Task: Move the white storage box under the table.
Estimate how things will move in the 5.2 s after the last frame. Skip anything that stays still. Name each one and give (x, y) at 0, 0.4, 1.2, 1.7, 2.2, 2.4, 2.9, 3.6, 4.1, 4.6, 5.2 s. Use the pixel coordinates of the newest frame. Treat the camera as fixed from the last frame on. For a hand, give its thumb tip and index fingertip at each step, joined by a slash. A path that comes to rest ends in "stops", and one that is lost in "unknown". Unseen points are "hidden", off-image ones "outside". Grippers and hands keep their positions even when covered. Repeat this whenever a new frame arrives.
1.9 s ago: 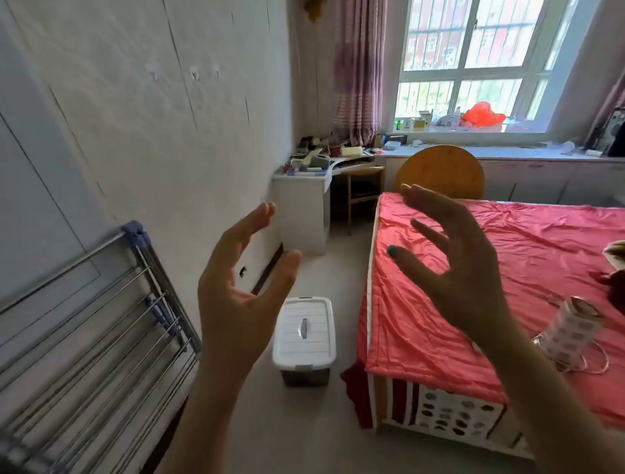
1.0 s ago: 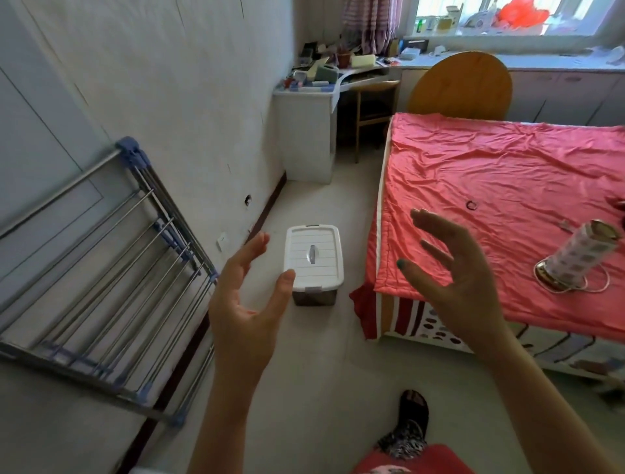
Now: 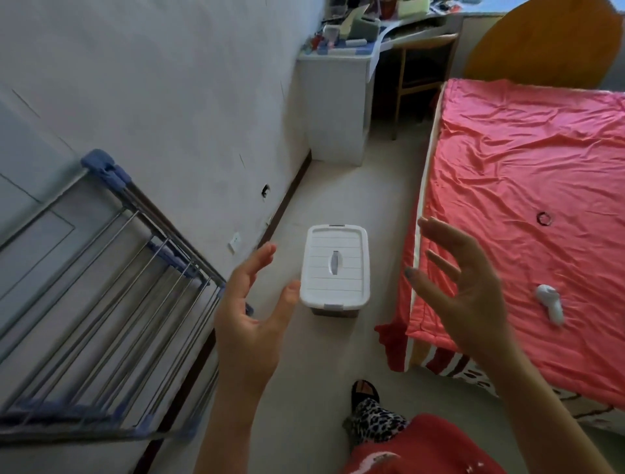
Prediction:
left hand: (293, 284)/(271, 246) (305, 199)/(286, 174) (278, 120)/(273, 106) (282, 123)/(279, 113) (300, 151)/(296, 145) (305, 177)/(301, 168) (315, 212)/(311, 205) (316, 243)/(308, 239) (316, 263)/(302, 263) (316, 269)/(303, 269) (316, 252)/(302, 253)
right hand: (407, 272)/(425, 221) (397, 189)/(408, 152) (339, 120)/(354, 100) (337, 128)/(352, 116) (343, 164)/(353, 152) (343, 183)/(353, 173) (348, 216)/(358, 208) (355, 247)/(368, 242) (355, 265)/(371, 265) (354, 272)/(367, 272) (357, 256)/(370, 257)

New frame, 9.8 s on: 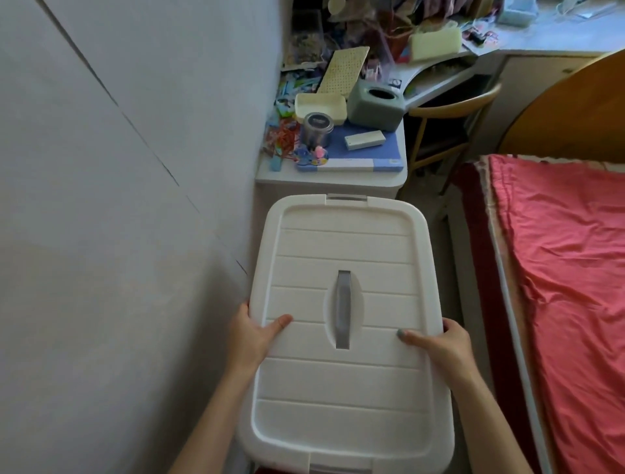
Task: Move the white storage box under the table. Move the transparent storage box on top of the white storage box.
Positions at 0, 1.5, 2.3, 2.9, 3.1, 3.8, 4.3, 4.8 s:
large white storage box with grey handle: (344, 315) (331, 318) (319, 318) (320, 322) (320, 320) (330, 323) stops
left hand: (290, 318)/(264, 310) (305, 312)/(281, 313) (297, 315)/(279, 313) (297, 318)/(281, 316) (294, 318)/(283, 313) (298, 271)/(283, 256) (298, 203)/(278, 177) (362, 164)/(339, 118)
right hand: (397, 335)/(418, 324) (356, 320)/(367, 319) (340, 320)/(353, 317) (340, 325)/(354, 324) (345, 327)/(354, 326) (343, 278)/(355, 266) (351, 210)/(367, 184) (419, 158)/(447, 112)

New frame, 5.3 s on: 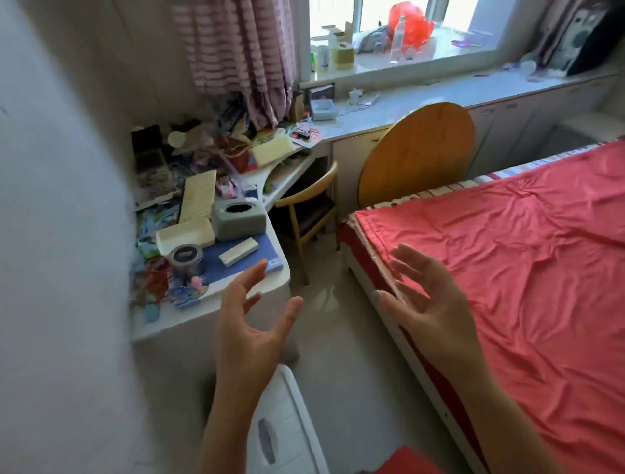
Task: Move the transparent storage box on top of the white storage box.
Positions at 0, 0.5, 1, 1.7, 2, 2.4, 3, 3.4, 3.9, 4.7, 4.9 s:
left hand: (300, 305)/(269, 262) (414, 343)/(403, 283) outside/(508, 394) outside outside unknown
right hand: (374, 296)/(393, 247) (543, 422)/(613, 379) outside unknown

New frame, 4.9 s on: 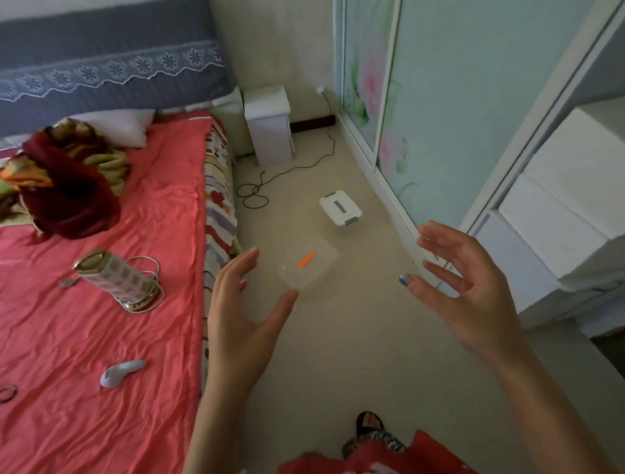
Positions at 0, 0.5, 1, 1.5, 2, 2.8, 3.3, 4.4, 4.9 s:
transparent storage box with orange handle: (307, 262) (307, 262) (307, 262) (307, 262) (307, 262) (307, 262) (306, 261) (301, 238) (294, 191)
left hand: (292, 291)/(259, 251) (290, 198)/(262, 173) (250, 127)/(235, 109) (237, 134)/(225, 119) (260, 176)/(248, 168) (281, 248)/(266, 247) (287, 263)/(272, 264) (275, 242)/(265, 242) (263, 192)/(250, 191)
right hand: (407, 282)/(421, 227) (367, 189)/(374, 158) (294, 127)/(307, 103) (280, 116)/(292, 100) (304, 168)/(315, 158) (322, 235)/(332, 229) (322, 253)/(337, 245) (323, 230)/(328, 229) (321, 183)/(328, 180)

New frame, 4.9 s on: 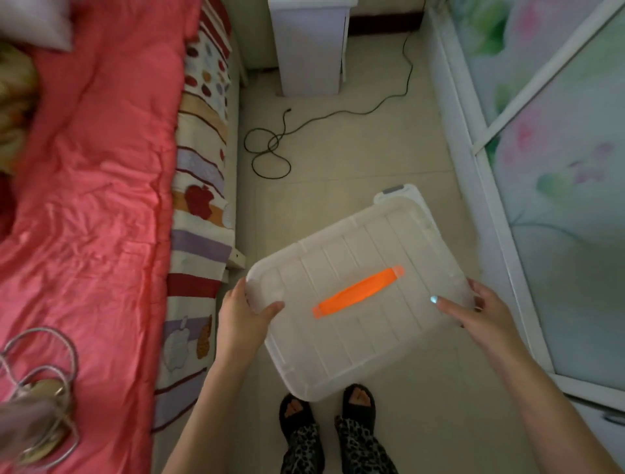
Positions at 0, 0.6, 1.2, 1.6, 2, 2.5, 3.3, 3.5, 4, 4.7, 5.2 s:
transparent storage box with orange handle: (357, 293) (399, 295) (506, 431) outside hidden hidden hidden hidden hidden hidden hidden
left hand: (284, 301)/(255, 277) (211, 303)/(145, 227) outside outside unknown
right hand: (432, 300)/(446, 284) (566, 333)/(617, 266) outside outside outside unknown

